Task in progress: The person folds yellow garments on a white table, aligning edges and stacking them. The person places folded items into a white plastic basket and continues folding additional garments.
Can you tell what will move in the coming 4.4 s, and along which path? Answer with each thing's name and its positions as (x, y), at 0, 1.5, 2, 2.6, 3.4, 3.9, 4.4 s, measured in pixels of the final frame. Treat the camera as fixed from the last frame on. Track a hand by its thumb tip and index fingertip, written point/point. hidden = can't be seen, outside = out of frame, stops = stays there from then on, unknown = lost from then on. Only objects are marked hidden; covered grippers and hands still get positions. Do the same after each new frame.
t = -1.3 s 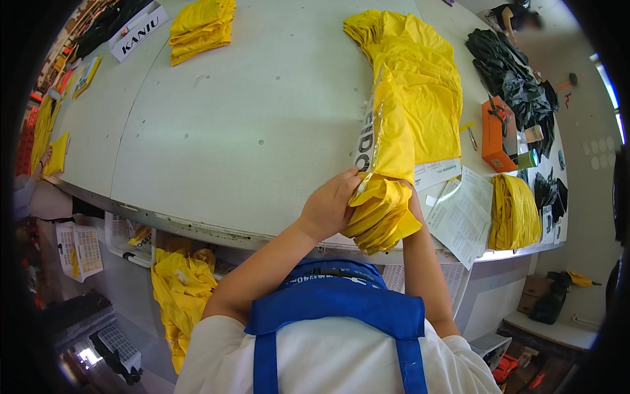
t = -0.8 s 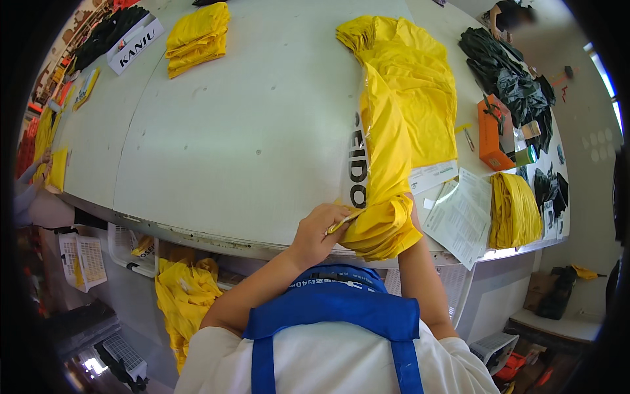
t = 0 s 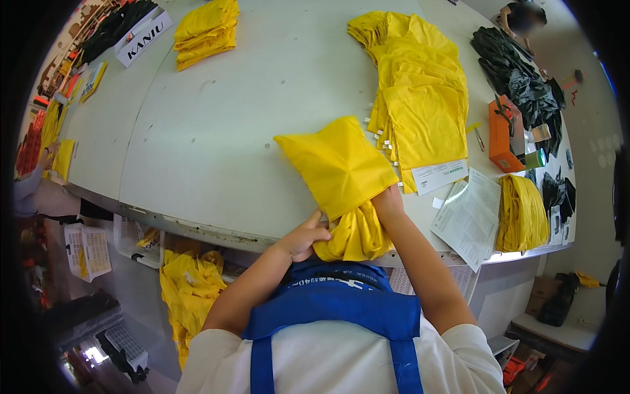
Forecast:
yellow zip pouch with printed front: (338, 164) (328, 161) (347, 176) (341, 176) (394, 206) (381, 249) (392, 252)
folded yellow rain garment: (354, 234) (340, 245) (346, 242) (340, 242) (323, 205) (339, 224) (352, 230)
left hand: (331, 231)/(334, 206) (363, 204)/(365, 201) (328, 212)/(319, 193) (318, 237)/(312, 213) (305, 174)/(313, 169) (330, 214)/(328, 208) (336, 213)/(337, 206)
right hand: (366, 183)/(370, 163) (319, 205)/(320, 179) (338, 189)/(343, 167) (367, 221)/(368, 205) (367, 265)/(366, 269) (356, 203)/(355, 181) (374, 216)/(369, 194)

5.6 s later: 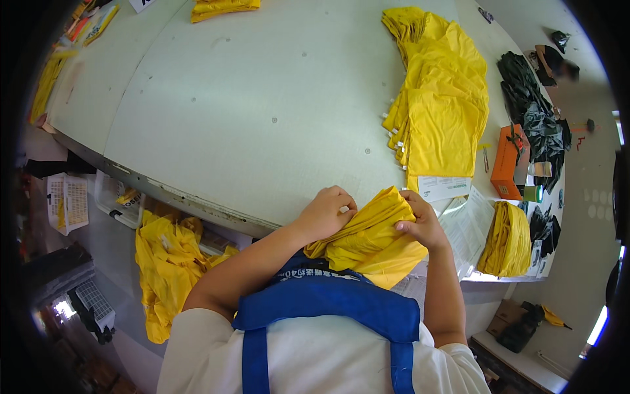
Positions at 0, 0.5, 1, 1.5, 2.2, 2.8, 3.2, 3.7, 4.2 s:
yellow zip pouch with printed front: (396, 264) (399, 265) (403, 258) (403, 255) (402, 253) (392, 251) (395, 248) (382, 234) (396, 204)
folded yellow rain garment: (366, 231) (370, 233) (367, 229) (366, 223) (365, 220) (345, 217) (341, 226) (341, 211) (349, 194)
left hand: (352, 213)/(352, 207) (352, 219)/(360, 219) (358, 218)/(369, 216) (364, 213)/(361, 210) (357, 199)/(355, 196) (349, 171)/(352, 163) (359, 168)/(362, 163) (330, 182)/(329, 179) (336, 198)/(340, 196)
right hand: (394, 228)/(392, 208) (405, 224)/(401, 207) (409, 222)/(401, 202) (402, 217)/(399, 198) (398, 200)/(398, 182) (372, 198)/(371, 182) (364, 198)/(367, 181) (378, 178)/(390, 169) (340, 236)/(341, 219)

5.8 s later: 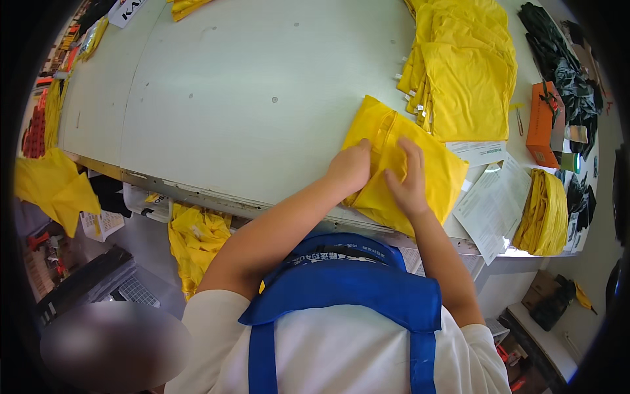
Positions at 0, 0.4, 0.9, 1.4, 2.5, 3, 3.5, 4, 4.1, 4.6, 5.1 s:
yellow zip pouch with printed front: (406, 167) (410, 169) (407, 171) (399, 171) (406, 197) (435, 332) hidden hidden hidden hidden hidden
folded yellow rain garment: (190, 9) (190, 9) (190, 9) (190, 9) (190, 9) (190, 9) (190, 9) (190, 9) (190, 9) outside outside
left hand: (365, 160)/(362, 153) (365, 155)/(364, 149) (361, 162)/(358, 159) (351, 206)/(346, 201) (368, 203)/(365, 172) (406, 331)/(431, 326) (372, 220)/(379, 201) (242, 55)/(241, 33) (222, 35)/(228, 16) (214, 8)/(217, 7) (216, 5)/outside
right hand: (372, 184)/(376, 162) (353, 208)/(352, 203) (355, 214)/(357, 201) (357, 198)/(363, 196) (372, 193)/(405, 172) (446, 356)/(454, 350) (509, 278)/(509, 282) (369, 156)/(383, 134) (360, 155)/(377, 134) (361, 162)/(381, 143) (364, 159)/(381, 139)

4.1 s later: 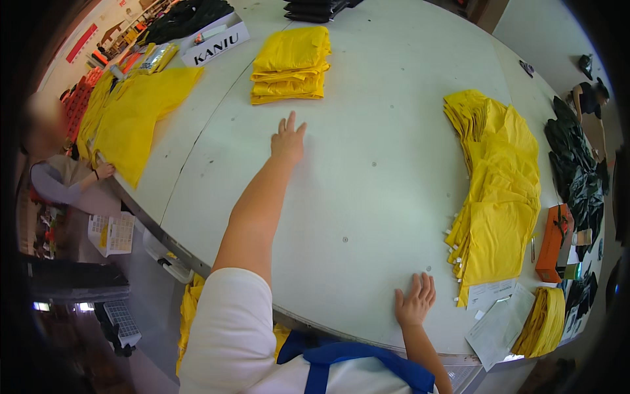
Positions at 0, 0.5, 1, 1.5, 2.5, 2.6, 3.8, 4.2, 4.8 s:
folded yellow rain garment: (287, 96) (288, 100) (289, 99) (293, 137) (377, 291) (385, 297) (481, 332) (441, 325) (417, 337)
yellow zip pouch with printed front: (497, 243) (497, 243) (497, 243) (497, 243) (497, 243) (497, 243) (448, 261) (407, 265) (409, 272)
stack of folded yellow garments: (291, 55) (291, 55) (291, 55) (292, 83) (293, 129) stops
left hand: (295, 145)/(303, 124) (289, 108)/(292, 107) (292, 105)/(293, 99) (307, 170)/(306, 161) (353, 301)/(354, 287) (361, 310)/(362, 297) (400, 302)/(398, 287) (390, 313)/(393, 307) (389, 312)/(411, 303)
right hand: (398, 291)/(416, 276) (399, 297)/(417, 283) (401, 295)/(419, 280) (405, 256)/(417, 241) (411, 288)/(408, 275) (414, 299)/(418, 276) (464, 353)/(488, 336) (437, 348)/(459, 322) (431, 353)/(440, 325)

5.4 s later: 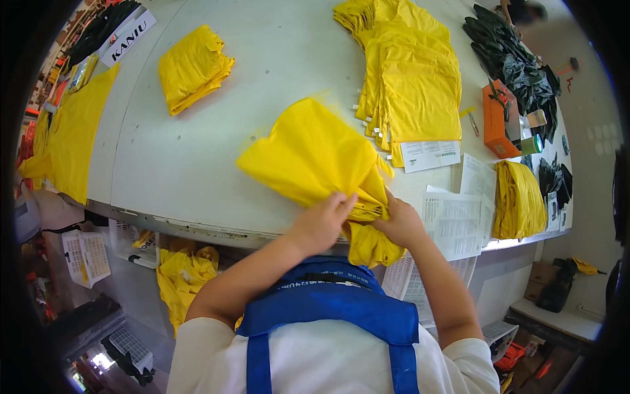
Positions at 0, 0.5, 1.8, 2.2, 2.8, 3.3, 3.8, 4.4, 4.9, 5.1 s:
folded yellow rain garment: (366, 217) (356, 235) (340, 198) (352, 215) (334, 221) (283, 215) (317, 203) (343, 222) (353, 222) (355, 221)
yellow zip pouch with printed front: (307, 155) (293, 152) (343, 138) (329, 154) (328, 158) (344, 212) (355, 224) (380, 238) (386, 240) (384, 243)
left hand: (337, 220)/(355, 200) (364, 182)/(362, 180) (315, 177)/(337, 183) (335, 218)/(340, 205) (318, 224)/(321, 213) (290, 171)/(305, 162) (319, 197)/(313, 196) (342, 208)/(345, 204) (340, 209)/(342, 206) (339, 209)/(340, 205)
right hand: (375, 223)/(385, 186) (350, 214)/(352, 186) (362, 164)/(370, 146) (317, 185)/(316, 162) (310, 183)/(310, 163) (307, 176)/(315, 147) (343, 172)/(350, 157) (367, 200)/(367, 178) (379, 206)/(377, 182) (378, 211)/(379, 188)

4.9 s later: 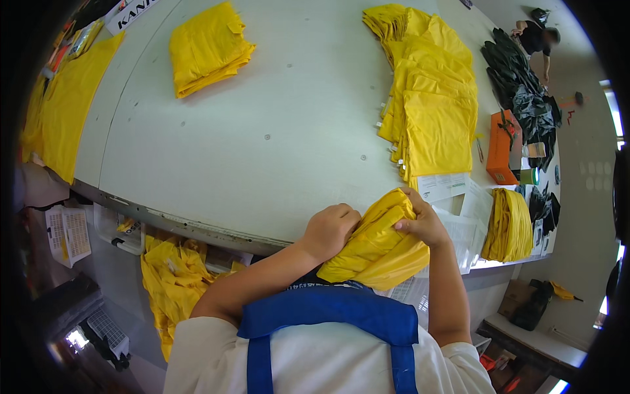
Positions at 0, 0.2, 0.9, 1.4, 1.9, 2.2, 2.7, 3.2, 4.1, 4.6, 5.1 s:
folded yellow rain garment: (366, 238) (369, 239) (371, 240) (365, 247) (366, 243) (363, 233) (349, 226) (340, 235) (353, 199) (354, 180) (345, 197)
yellow zip pouch with printed front: (402, 263) (400, 266) (400, 269) (404, 272) (402, 272) (401, 266) (387, 260) (386, 252) (392, 213) (386, 207) (376, 210)
left hand: (354, 224)/(356, 222) (354, 224)/(355, 221) (357, 229)/(357, 224) (354, 223)/(359, 224) (352, 228)/(358, 226) (353, 218)/(361, 210) (359, 179)/(361, 171) (349, 197)/(352, 191) (326, 225)/(321, 217) (331, 216)/(328, 199) (332, 217)/(329, 200)
right hand: (395, 227)/(392, 201) (394, 232)/(394, 207) (394, 238)/(396, 210) (404, 254)/(402, 225) (395, 251)/(397, 221) (402, 227)/(399, 205) (380, 205)/(386, 195) (366, 190)/(385, 181) (335, 230)/(337, 217) (338, 223)/(345, 190) (339, 246)/(337, 234)

